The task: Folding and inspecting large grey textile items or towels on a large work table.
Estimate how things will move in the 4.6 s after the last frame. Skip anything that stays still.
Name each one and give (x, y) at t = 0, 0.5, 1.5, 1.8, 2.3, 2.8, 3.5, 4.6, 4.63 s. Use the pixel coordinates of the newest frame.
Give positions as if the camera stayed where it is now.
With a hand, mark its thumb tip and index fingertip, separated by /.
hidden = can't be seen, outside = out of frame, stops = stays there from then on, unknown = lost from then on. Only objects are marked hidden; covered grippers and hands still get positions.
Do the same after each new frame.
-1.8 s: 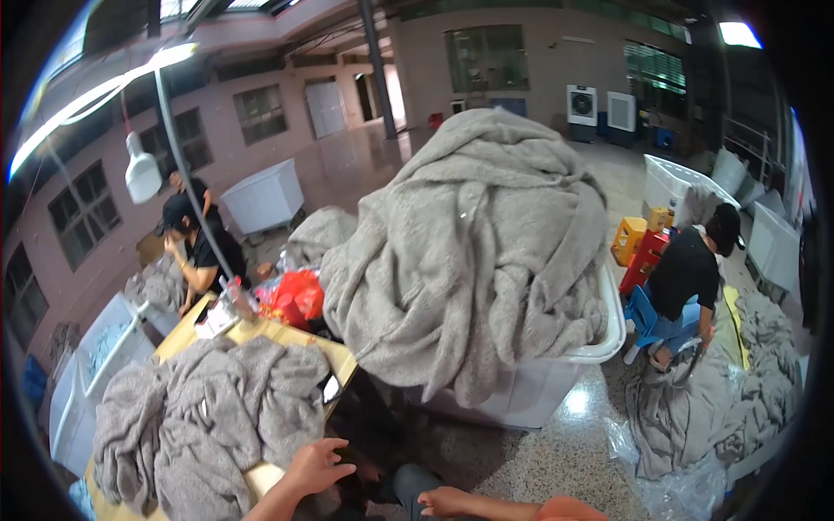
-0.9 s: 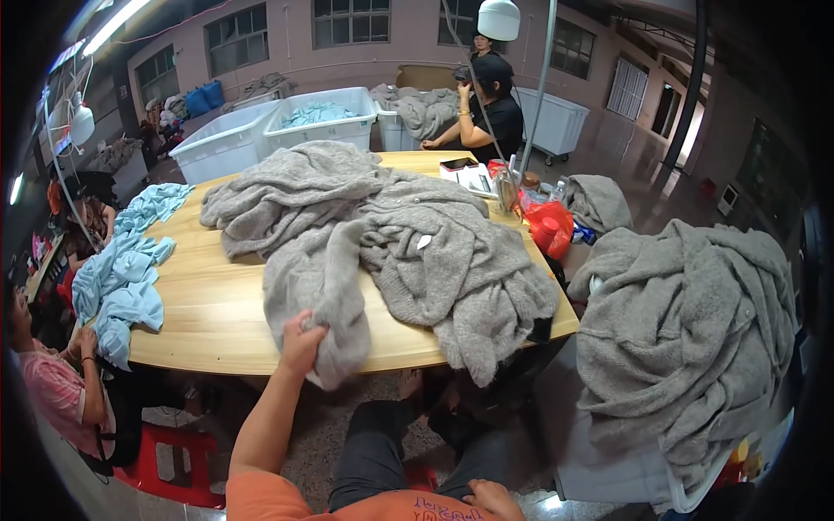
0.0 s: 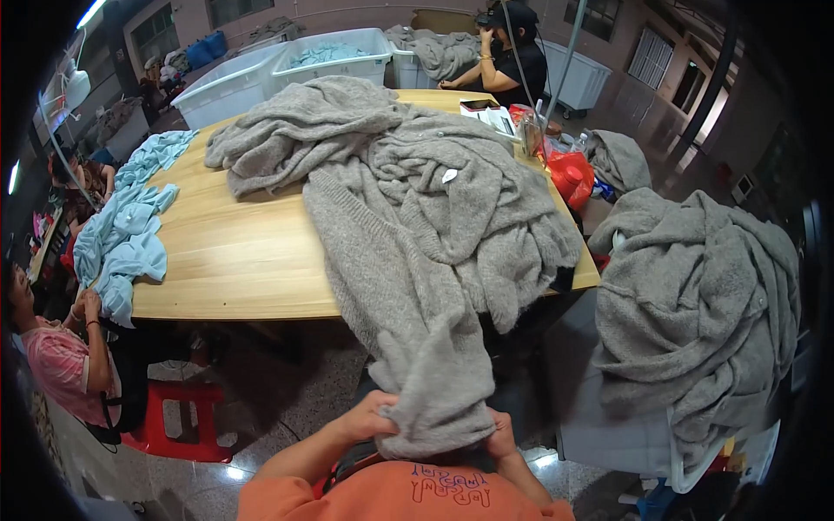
grey knit cardigan: (410, 326) (399, 320) (424, 406) (439, 415) (435, 420) (452, 409) (462, 407) (456, 404) (456, 404)
left hand: (401, 430)/(414, 418) (378, 304)/(364, 284) (388, 377)/(384, 362) (347, 416)/(349, 405) (322, 439)/(322, 432) (437, 425)/(440, 411) (414, 382)/(410, 385) (405, 397)/(403, 392) (405, 396)/(404, 392)
right hand: (466, 425)/(462, 416) (448, 453)/(439, 449) (499, 406)/(503, 391) (538, 466)/(541, 462) (480, 404)/(486, 386) (453, 428)/(454, 422) (536, 428)/(536, 421) (500, 412)/(502, 413) (500, 411)/(502, 412)

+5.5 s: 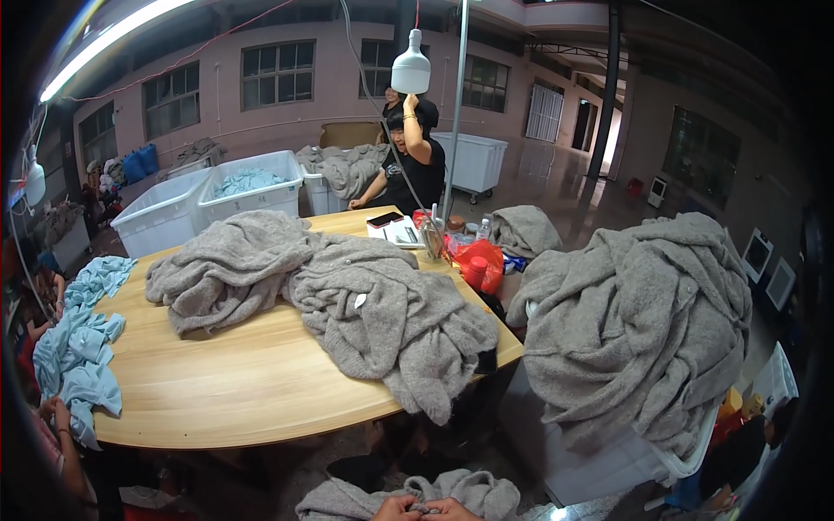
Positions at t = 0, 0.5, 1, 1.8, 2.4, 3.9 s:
grey knit cardigan: (410, 495) (409, 505) (412, 512) (409, 500) (399, 490) hidden
left hand: (417, 511)/(416, 512) outside outside (412, 511)/(413, 511) (409, 503)/(413, 506) (410, 500)/(406, 497)
right hand: (425, 518)/(416, 514) outside outside outside (419, 510)/(408, 505) (418, 499)/(414, 499)

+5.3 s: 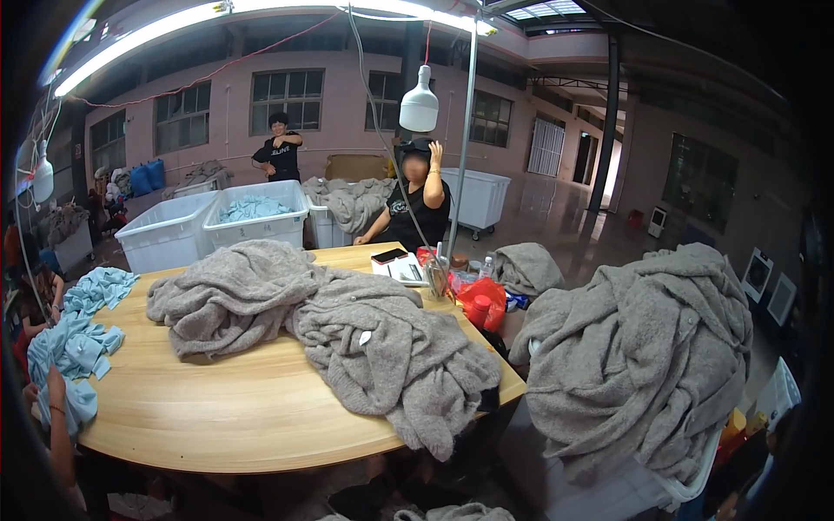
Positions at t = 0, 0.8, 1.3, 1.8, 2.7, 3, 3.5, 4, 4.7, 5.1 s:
grey knit cardigan: (450, 514) (414, 517) (412, 520) outside (408, 520) (408, 519) (407, 519) (407, 519) outside outside
left hand: outside (391, 520)/outside (381, 517)/(389, 520) (407, 520)/outside outside outside outside outside outside outside

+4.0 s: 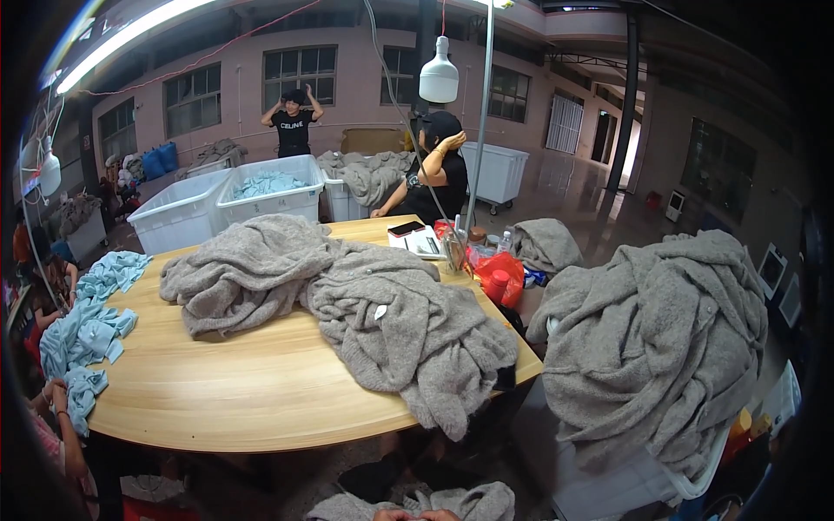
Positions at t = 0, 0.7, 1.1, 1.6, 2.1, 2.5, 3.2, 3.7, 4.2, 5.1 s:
grey knit cardigan: (417, 500) (414, 504) (412, 507) (412, 504) (448, 491) (423, 496) (420, 499) (414, 497) (406, 501) (406, 506)
left hand: (416, 519)/(417, 518) (409, 520)/(408, 519) outside (410, 519)/(408, 520) (417, 519)/(415, 518) (420, 520)/(414, 516) (416, 518)/(410, 520) (404, 512)/(398, 513) (419, 512)/(416, 512) (416, 518)/outside

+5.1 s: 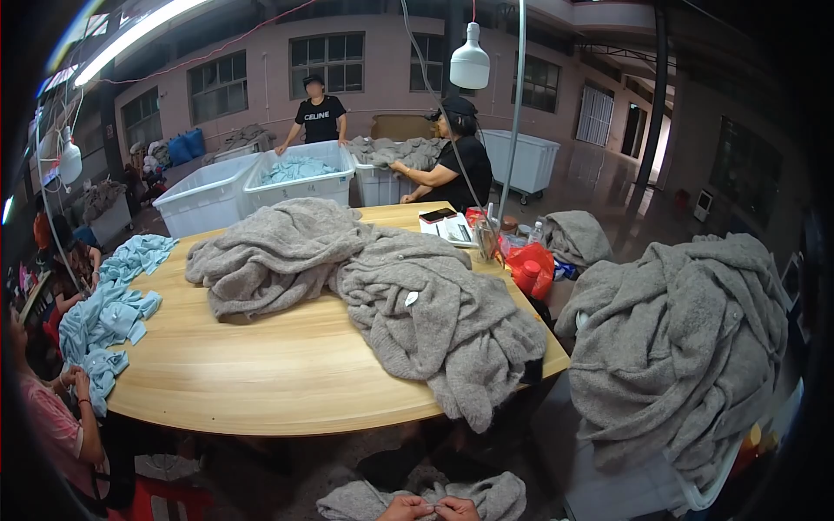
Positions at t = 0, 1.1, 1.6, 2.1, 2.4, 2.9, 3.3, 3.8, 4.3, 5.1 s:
grey knit cardigan: (425, 496) (428, 496) (423, 497) (422, 498) (420, 497) (420, 498) (419, 499) (421, 500) (399, 504) (394, 507)
right hand: (435, 511)/(433, 513) outside/(446, 520) (445, 517)/(440, 512) (440, 513)/(436, 506) (440, 509)/(437, 503) (437, 516)/(432, 509) (439, 514)/(437, 512) (439, 516)/(439, 511) (440, 514)/(442, 513) (449, 517)/(444, 514)

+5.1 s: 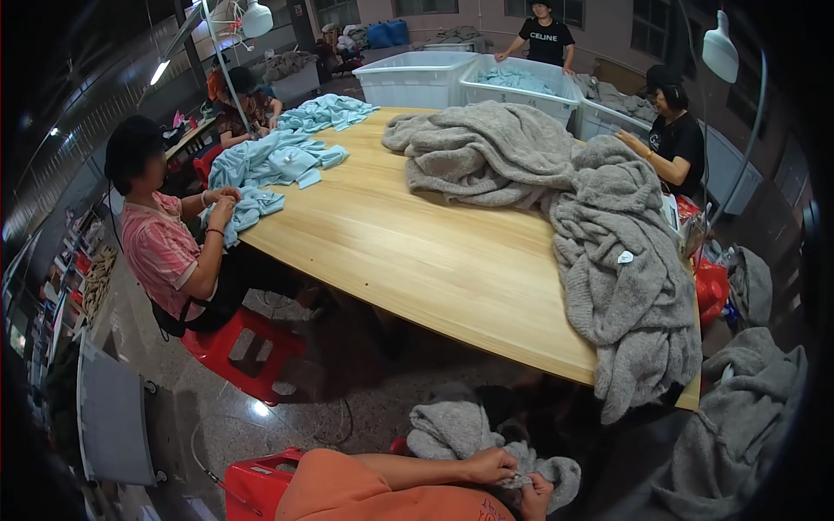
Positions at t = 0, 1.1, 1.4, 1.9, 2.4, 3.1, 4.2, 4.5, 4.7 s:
grey knit cardigan: (482, 445) (506, 452) (508, 450) (509, 450) (540, 460) hidden (522, 451) stops
left hand: (511, 477)/(510, 474) (501, 476)/(502, 472) (500, 474)/(503, 469) (502, 468)/(505, 464) (534, 411)/(536, 406) unknown
right hand: (518, 482)/(515, 476) (512, 483)/(513, 476) (511, 485)/(514, 478) (506, 487)/(510, 471) (606, 495)/(615, 475) unknown

